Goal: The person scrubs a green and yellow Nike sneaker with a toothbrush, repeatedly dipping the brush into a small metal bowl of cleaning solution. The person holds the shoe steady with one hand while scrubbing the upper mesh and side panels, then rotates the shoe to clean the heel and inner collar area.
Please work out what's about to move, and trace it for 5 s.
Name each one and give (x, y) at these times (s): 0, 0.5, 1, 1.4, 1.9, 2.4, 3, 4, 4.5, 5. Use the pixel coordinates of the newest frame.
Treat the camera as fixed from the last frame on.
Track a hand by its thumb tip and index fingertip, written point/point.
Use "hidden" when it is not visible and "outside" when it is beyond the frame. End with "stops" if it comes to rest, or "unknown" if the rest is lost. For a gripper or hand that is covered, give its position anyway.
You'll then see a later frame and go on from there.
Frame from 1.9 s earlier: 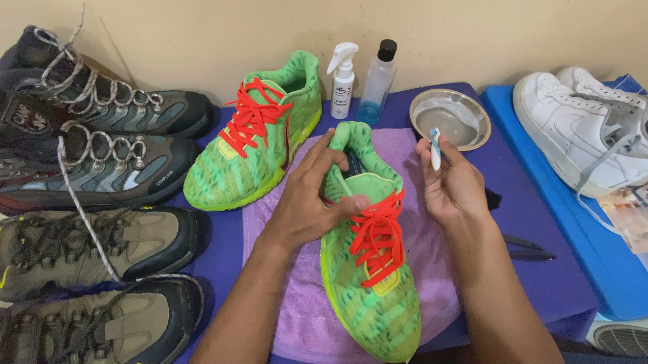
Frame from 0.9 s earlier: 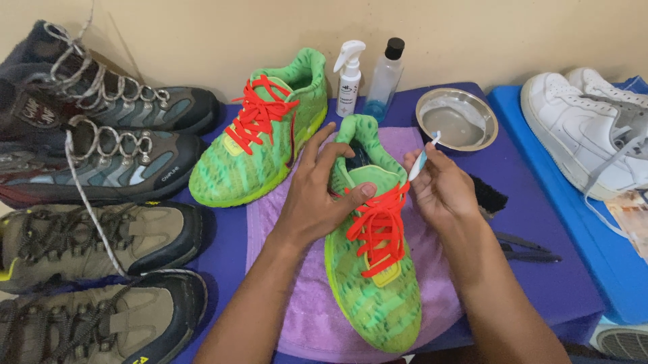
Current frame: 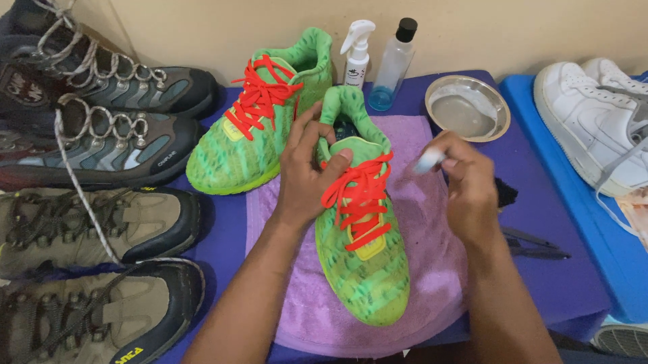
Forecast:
white and blue toothbrush: (431, 160) (439, 238) (444, 236) (432, 250) (447, 239) (446, 225) (438, 243) (413, 268) (446, 250) (431, 264)
left hand: (350, 148)/(334, 141) (378, 172)/(363, 141) (372, 169)/(353, 146) (372, 170)/(351, 148) (372, 169)/(351, 148) (371, 170)/(351, 149) (371, 170)/(351, 149) (370, 169)/(353, 147) (379, 181)/(396, 175) (380, 178)/(396, 173)
right hand: (443, 166)/(419, 166) (397, 253)/(425, 245) (394, 246)/(430, 239) (385, 263)/(417, 255) (407, 235)/(434, 241) (392, 231)/(430, 224) (393, 260)/(428, 245) (353, 291)/(393, 273) (387, 262)/(429, 248) (374, 292)/(409, 270)

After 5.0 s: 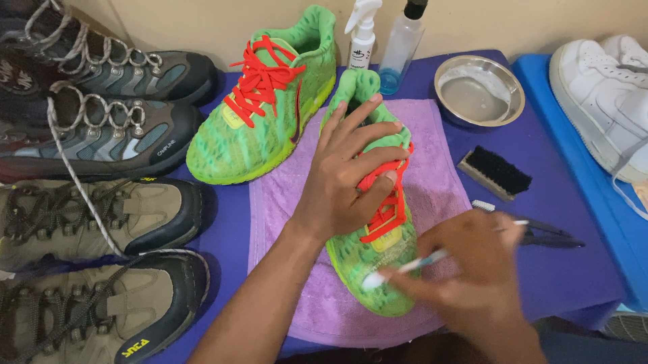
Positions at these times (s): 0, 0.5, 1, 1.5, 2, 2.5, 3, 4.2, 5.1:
green and yellow sneaker with orange laces: (372, 195) (369, 195) (377, 196) (372, 198) (368, 198) (356, 200) (350, 198) stops
white and blue toothbrush: (441, 254) (438, 254) (448, 227) (444, 225) (452, 221) (452, 218) (428, 208) (425, 214) (430, 214)
left hand: (390, 166)/(406, 160) (389, 167)/(405, 158) (395, 174)/(406, 160) (407, 164)/(410, 148) (371, 164)/(392, 148) (353, 165)/(366, 149) (356, 157)/(355, 141) (353, 159)/(360, 144) (350, 162)/(359, 145)
right hand: (382, 282)/(418, 260) (380, 275)/(422, 262) (415, 236)/(429, 231) (419, 225)/(425, 232) (415, 221)/(437, 228) (418, 218)/(438, 220) (387, 214)/(413, 210) (386, 218)/(415, 215) (390, 215)/(422, 216)

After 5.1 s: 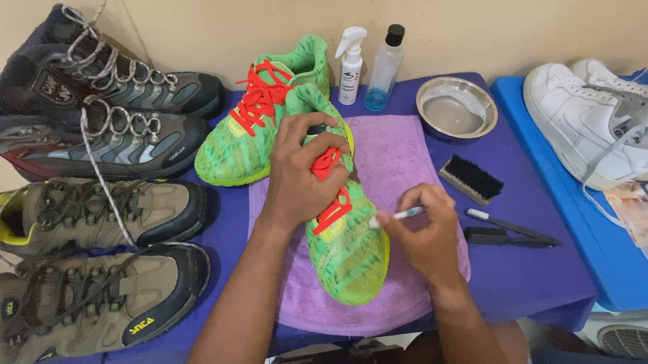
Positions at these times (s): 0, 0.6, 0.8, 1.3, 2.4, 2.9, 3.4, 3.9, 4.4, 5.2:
green and yellow sneaker with orange laces: (336, 195) (352, 197) (356, 196) (354, 197) (356, 197) (355, 195) stops
white and blue toothbrush: (410, 212) (421, 226) (418, 240) (410, 231) (428, 227) (407, 248) (405, 250) (431, 231) (414, 239) (416, 241)
left hand: (337, 164)/(345, 150) (369, 172)/(380, 146) (378, 169)/(390, 149) (376, 173)/(390, 149) (376, 174)/(391, 149) (376, 173)/(390, 149) (375, 175)/(391, 150) (376, 174)/(391, 149) (376, 175)/(392, 150) (381, 168)/(379, 179)
right hand: (374, 213)/(404, 215) (371, 236)/(409, 229) (363, 259)/(399, 246) (345, 266)/(378, 240) (360, 254)/(399, 237) (342, 281)/(380, 260) (339, 276)/(380, 260) (366, 251)/(405, 239) (354, 259)/(391, 246) (357, 259)/(396, 246)

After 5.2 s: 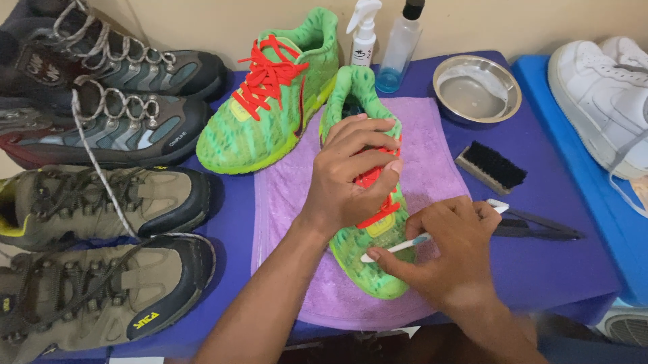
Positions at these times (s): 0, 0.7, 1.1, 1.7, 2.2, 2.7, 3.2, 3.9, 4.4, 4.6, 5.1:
green and yellow sneaker with orange laces: (366, 184) (366, 186) (367, 187) (374, 188) (373, 188) (372, 187) (375, 188) (377, 193) (374, 196) stops
white and blue toothbrush: (432, 235) (426, 235) (431, 228) (493, 86) (482, 103) (451, 127) (445, 122) (437, 126) (441, 114) (448, 98) (439, 206)
left hand: (398, 157)/(395, 169) (395, 159)/(399, 162) (391, 158)/(396, 156) (380, 148)/(383, 132) (382, 149)/(383, 133) (383, 150)/(385, 137) (385, 148)/(387, 138) (373, 120)/(368, 132) (390, 140)/(382, 140) (393, 150)/(386, 138) (397, 158)/(400, 137)
right hand: (369, 253)/(411, 239) (364, 251)/(409, 239) (374, 246)/(415, 233) (499, 97)/(489, 81) (471, 115)/(470, 100) (446, 121)/(461, 110) (439, 120)/(449, 116) (434, 121)/(446, 114) (433, 116)/(447, 104) (448, 101)/(453, 81) (431, 215)/(414, 211)

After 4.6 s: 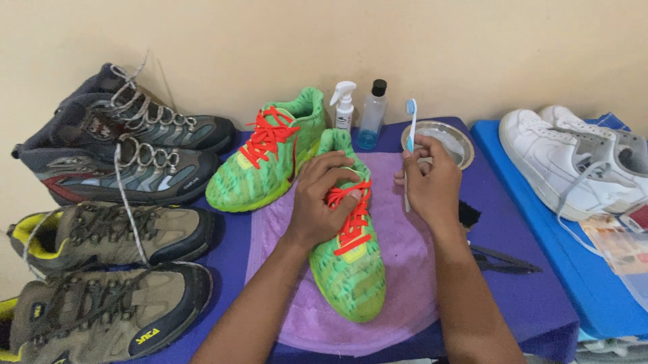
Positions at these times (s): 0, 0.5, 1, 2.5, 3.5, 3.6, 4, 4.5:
white and blue toothbrush: (409, 153) (402, 237) (409, 267) (435, 265) (411, 273) (399, 277) (410, 271) (411, 283)
left hand: (361, 190)/(356, 181) (366, 197)/(367, 180) (376, 215)/(375, 209) (373, 211)/(370, 212) stops
right hand: (408, 155)/(412, 140) (394, 244)/(383, 242) (369, 285)/(395, 267) (391, 265)/(429, 263) (352, 298)/(385, 280) (344, 301)/(378, 283) (353, 296)/(384, 278) (359, 302)/(390, 286)

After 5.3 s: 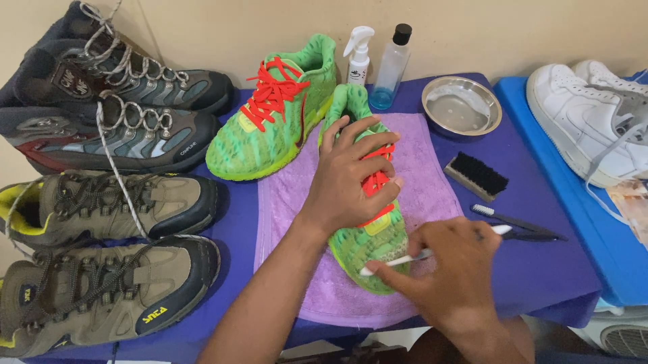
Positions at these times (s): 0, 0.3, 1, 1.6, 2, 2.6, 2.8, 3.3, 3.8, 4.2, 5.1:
white and blue toothbrush: (433, 251) (458, 248) (437, 258) (433, 257) (437, 249) (437, 238) (424, 249) (457, 235) (454, 233) (453, 241) (441, 265)
right hand: (371, 267)/(413, 255) (399, 255)/(442, 252) (386, 276)/(421, 264) (382, 271)/(417, 263) (387, 265)/(421, 256) (379, 255)/(419, 238) (365, 276)/(405, 250) (405, 239)/(450, 234) (406, 235)/(443, 231) (410, 239)/(442, 240) (395, 289)/(430, 270)

